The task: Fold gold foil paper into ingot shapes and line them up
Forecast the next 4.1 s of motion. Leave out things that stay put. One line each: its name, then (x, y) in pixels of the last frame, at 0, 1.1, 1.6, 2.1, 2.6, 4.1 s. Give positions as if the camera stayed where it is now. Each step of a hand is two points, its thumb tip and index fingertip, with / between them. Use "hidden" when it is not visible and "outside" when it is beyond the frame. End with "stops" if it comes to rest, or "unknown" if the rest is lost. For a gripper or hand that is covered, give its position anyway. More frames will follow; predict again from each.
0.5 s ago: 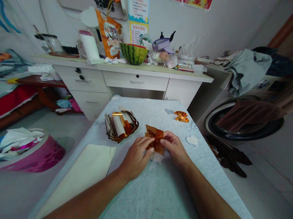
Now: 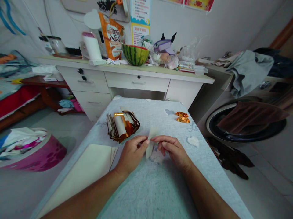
gold foil paper sheet: (151, 142) (155, 148) (155, 150) (157, 150) (156, 149) (155, 147)
left hand: (150, 141)/(151, 142) (146, 142)/(147, 137) (146, 151)/(150, 149) (150, 152)/(155, 152) (158, 167)/(155, 152) (146, 149)/(148, 148)
right hand: (162, 143)/(156, 142) (163, 139)/(167, 132) (163, 143)/(163, 138) (167, 149)/(164, 146) (168, 159)/(161, 155) (165, 147)/(163, 142)

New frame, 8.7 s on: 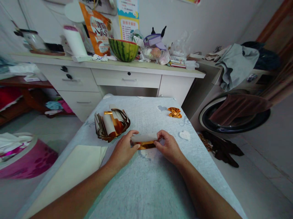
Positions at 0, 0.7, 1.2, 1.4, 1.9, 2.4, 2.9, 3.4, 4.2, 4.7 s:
gold foil paper sheet: (145, 141) (144, 138) (142, 140) (143, 139) (146, 137) (147, 138) (148, 143) (147, 141) (143, 144) (147, 146)
left hand: (139, 144)/(139, 133) (139, 139)/(139, 140) (138, 139)/(140, 140) (138, 138)/(140, 138) (138, 135)/(141, 133) (141, 139)/(142, 138) (140, 144)/(142, 144) (139, 138)/(141, 139) (138, 142)/(140, 137) (143, 153)/(146, 149)
right hand: (156, 142)/(156, 140) (156, 143)/(157, 143) (154, 147)/(155, 147) (155, 146)/(154, 145) (154, 142)/(152, 141) (153, 143)/(152, 143) (155, 146)/(153, 145) (153, 146)/(153, 142) (148, 155)/(146, 152) (155, 153)/(148, 150)

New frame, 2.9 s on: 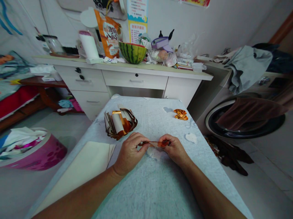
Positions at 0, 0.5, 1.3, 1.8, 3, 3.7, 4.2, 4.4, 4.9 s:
left hand: (147, 143)/(149, 143) (147, 138)/(148, 139) (145, 142)/(147, 137) (149, 153)/(152, 149) (143, 150)/(150, 151) (149, 150)/(148, 152) stops
right hand: (162, 147)/(160, 145) (160, 146)/(159, 142) (154, 155)/(152, 152) (161, 154)/(155, 150) (156, 154)/(153, 154) (156, 149)/(155, 151) (160, 149)/(156, 150) (155, 150)/(155, 150) (154, 148)/(155, 151)

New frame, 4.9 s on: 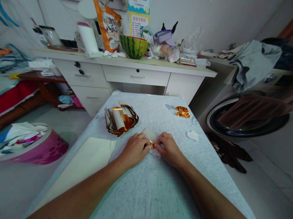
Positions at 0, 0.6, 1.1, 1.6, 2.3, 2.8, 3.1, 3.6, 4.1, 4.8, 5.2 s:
right hand: (155, 145)/(156, 148) (156, 144)/(157, 147) (155, 144)/(157, 147) (156, 145)/(157, 144) (161, 148)/(157, 146) (164, 146)/(159, 144) (164, 147)/(159, 145) (161, 145)/(159, 144) (157, 147)/(156, 147) stops

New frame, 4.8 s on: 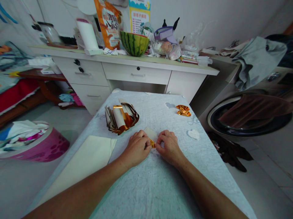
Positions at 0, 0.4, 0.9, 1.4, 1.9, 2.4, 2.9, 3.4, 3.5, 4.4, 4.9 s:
gold foil paper sheet: (152, 140) (153, 141) (153, 141) (153, 141) (154, 140) (153, 138) (153, 133) (157, 130) (157, 131) (158, 141) (157, 143)
left hand: (149, 145)/(148, 148) (148, 145)/(150, 145) (148, 145)/(150, 146) (148, 145)/(150, 146) (148, 146)/(150, 146) (149, 146)/(151, 125) (152, 139)/(145, 120) (150, 140)/(146, 120) (147, 141)/(145, 120) (157, 154)/(157, 156) (151, 152)/(159, 151)
right hand: (157, 144)/(157, 145) (157, 144)/(158, 144) (153, 145)/(157, 143) (156, 145)/(159, 141) (161, 140)/(162, 135) (160, 146)/(160, 138) (160, 142)/(163, 127) (163, 136)/(166, 129) (164, 136)/(168, 129) (165, 142)/(163, 140) (163, 144)/(158, 147)

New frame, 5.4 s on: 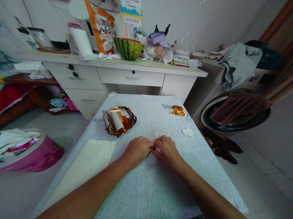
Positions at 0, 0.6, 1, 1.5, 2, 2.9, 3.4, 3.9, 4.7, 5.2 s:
left hand: (152, 149)/(153, 151) (147, 150)/(147, 151) (147, 150)/(146, 151) (145, 149)/(144, 151) (144, 148)/(144, 151) (143, 148)/(144, 149) (143, 148)/(144, 149) (142, 148)/(144, 149) (143, 149)/(144, 149) (146, 148)/(146, 142)
right hand: (156, 151)/(153, 149) (153, 152)/(152, 151) (151, 151)/(151, 152) (152, 148)/(152, 151) (152, 149)/(152, 150) (152, 149)/(152, 149) (149, 149)/(151, 147) (156, 149)/(149, 141) (163, 138)/(162, 136) (160, 143)/(160, 137)

